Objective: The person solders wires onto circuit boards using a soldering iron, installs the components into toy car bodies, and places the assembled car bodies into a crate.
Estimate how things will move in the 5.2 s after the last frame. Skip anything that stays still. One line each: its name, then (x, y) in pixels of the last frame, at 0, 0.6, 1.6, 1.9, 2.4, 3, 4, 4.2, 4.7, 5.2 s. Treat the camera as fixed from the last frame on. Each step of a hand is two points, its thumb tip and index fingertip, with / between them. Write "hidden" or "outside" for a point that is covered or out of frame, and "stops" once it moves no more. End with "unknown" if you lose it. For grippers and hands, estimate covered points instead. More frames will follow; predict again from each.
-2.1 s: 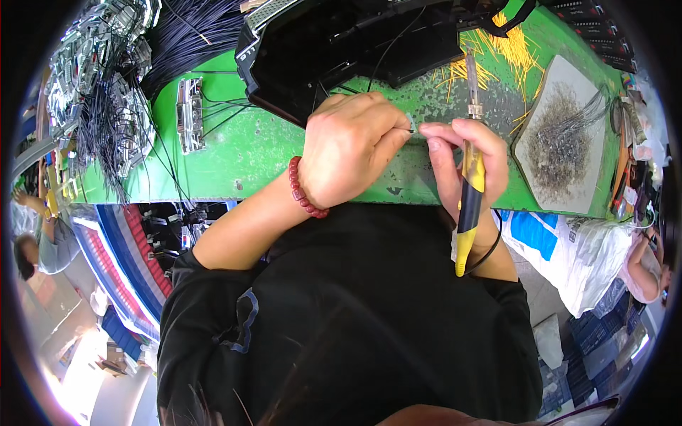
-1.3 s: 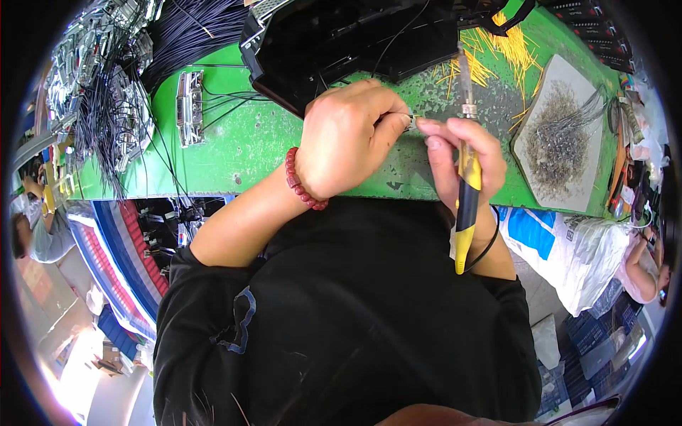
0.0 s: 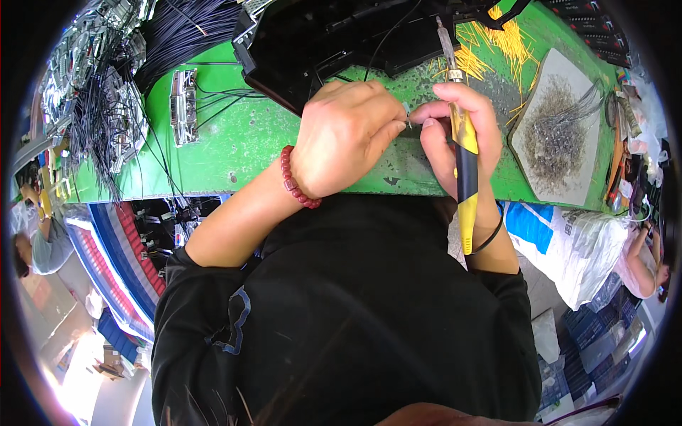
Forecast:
yellow and black soldering iron: (465, 141) (473, 157) (470, 153) (465, 161) (465, 134) (461, 138) (463, 130) (433, 133) (434, 138) (574, 206)
left hand: (398, 124)/(398, 117) (395, 107)/(389, 108) (395, 106)/(387, 110) (396, 103)/(387, 108) (396, 103)/(389, 105) (398, 104)/(391, 106) (393, 115)/(388, 111) (389, 115)/(383, 112) (388, 109)/(389, 108) (383, 107)/(381, 111)
right hand: (428, 120)/(434, 91) (433, 129)/(453, 103) (430, 126)/(449, 99) (424, 135)/(444, 109) (408, 107)/(452, 70) (409, 105)/(453, 87) (427, 111)/(434, 86) (411, 125)/(403, 95) (408, 126)/(415, 92) (581, 194)/(575, 165)

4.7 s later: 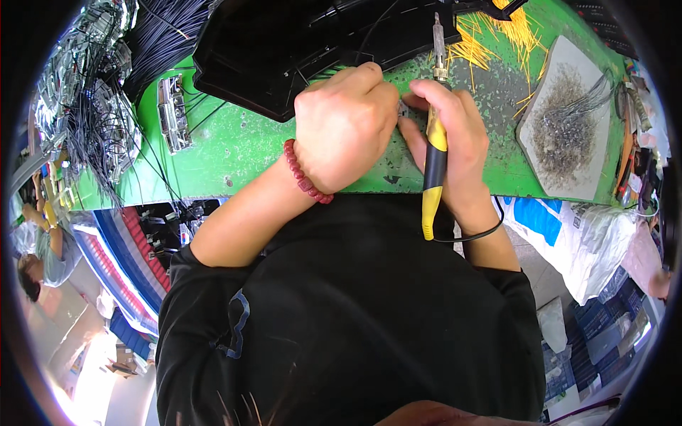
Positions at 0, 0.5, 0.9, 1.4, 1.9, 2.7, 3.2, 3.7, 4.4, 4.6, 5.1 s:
yellow and black soldering iron: (437, 133) (584, 204) (575, 198) (575, 193) (497, 178) (490, 169) (495, 168) stops
right hand: (409, 120)/(414, 85) (592, 192)/(585, 160) (572, 174)/(576, 169) (572, 174)/(577, 169) (478, 164)/(489, 149) (465, 154)/(476, 141) (475, 157)/(483, 143) (475, 159)/(484, 142) (474, 155)/(482, 140) (474, 156)/(483, 140) (470, 152)/(480, 138)

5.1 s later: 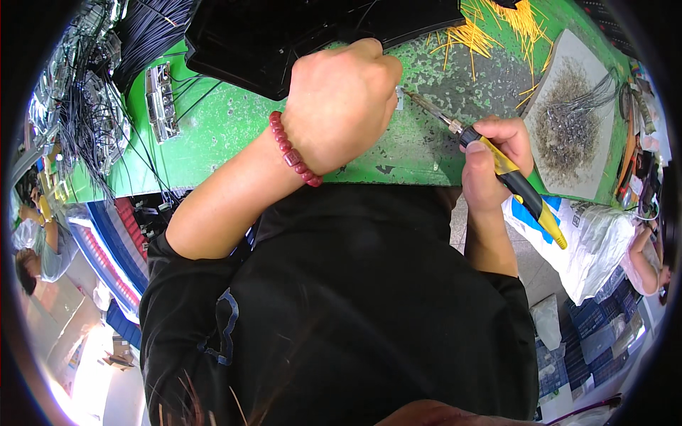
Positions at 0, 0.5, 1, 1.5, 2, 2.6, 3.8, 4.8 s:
right hand: (469, 143)/(480, 128) (458, 141)/(472, 129) (484, 153)/(494, 141) (483, 158)/(491, 144) (484, 160)/(491, 143) (480, 153)/(489, 140) (480, 149)/(487, 132) (461, 137)/(472, 123)

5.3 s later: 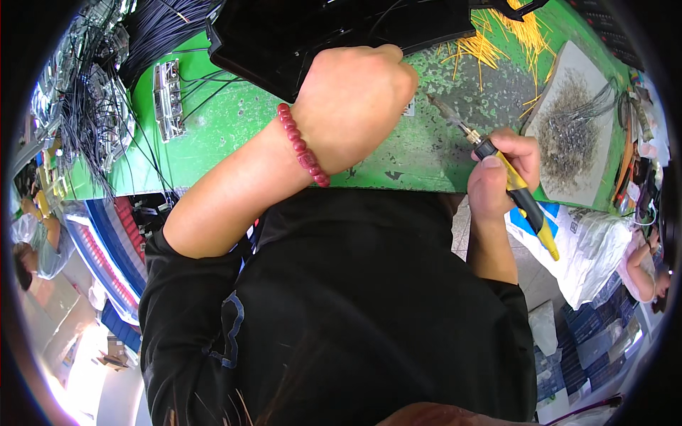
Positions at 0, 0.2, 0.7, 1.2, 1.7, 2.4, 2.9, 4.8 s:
yellow and black soldering iron: (504, 173) (496, 173) (485, 186) (467, 154) (435, 155) (478, 159) (575, 217) (491, 187)
right hand: (484, 155)/(496, 141) (461, 159)/(501, 139) (454, 166)/(473, 149) (441, 127)/(440, 112) (419, 146)/(410, 135) (447, 122)/(454, 106) (577, 197)/(584, 187) (464, 170)/(480, 154)

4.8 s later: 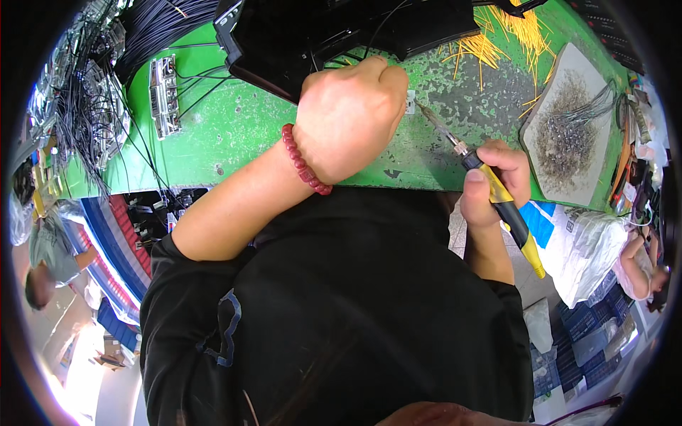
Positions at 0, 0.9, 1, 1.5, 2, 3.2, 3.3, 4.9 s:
yellow and black soldering iron: (490, 186) (497, 178) (497, 178) (497, 167) (472, 137) (490, 166) (493, 166) (530, 160)
small circuit board with wires: (409, 102) (408, 101) (408, 101) (406, 100) (423, 102) (425, 89) stops
left hand: (394, 89)/(387, 93) (395, 93)/(382, 97) (393, 93)/(384, 97) (391, 91)/(388, 92) (402, 106)/(407, 93) (401, 130)/(422, 116) (400, 129)/(421, 114) (409, 93)/(410, 90)
right hand: (464, 169)/(480, 153) (481, 166)/(495, 147) (481, 165)/(495, 147) (473, 159)/(496, 131) (430, 107)/(454, 88) (436, 147)/(472, 126) (439, 140)/(476, 122) (541, 164)/(514, 103)

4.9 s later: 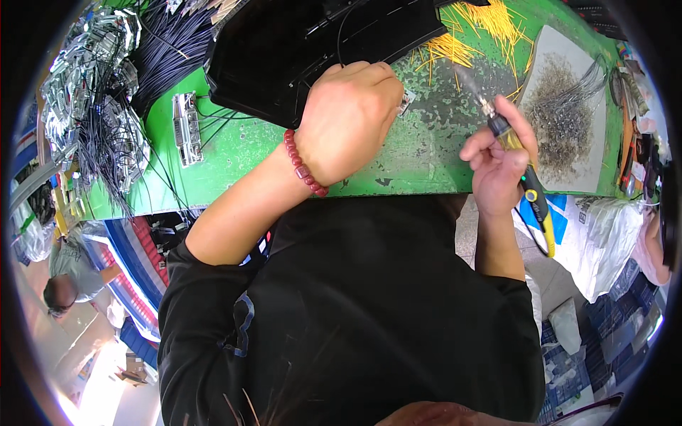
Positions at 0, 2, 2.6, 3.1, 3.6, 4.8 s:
yellow and black soldering iron: (514, 151) (498, 164) (459, 133) (591, 192) (577, 216) (483, 149)
black toy car body: (325, 45) (325, 45) (325, 45) (355, 0) (402, 51) (196, 241)
small circuit board with wires: (406, 100) (409, 104) (421, 100) (513, 119) (557, 148) (235, 282)
left hand: (391, 105)/(390, 103) (393, 101)/(389, 100) (388, 101)/(391, 85) (312, 143)/(332, 114) (429, 25)/(449, 18) (183, 265)/(186, 270)
right hand: (521, 152)/(493, 98) (479, 157)/(493, 133) (420, 113)/(423, 103) (525, 127)/(603, 118) (567, 160)/(608, 174) (440, 104)/(453, 75)

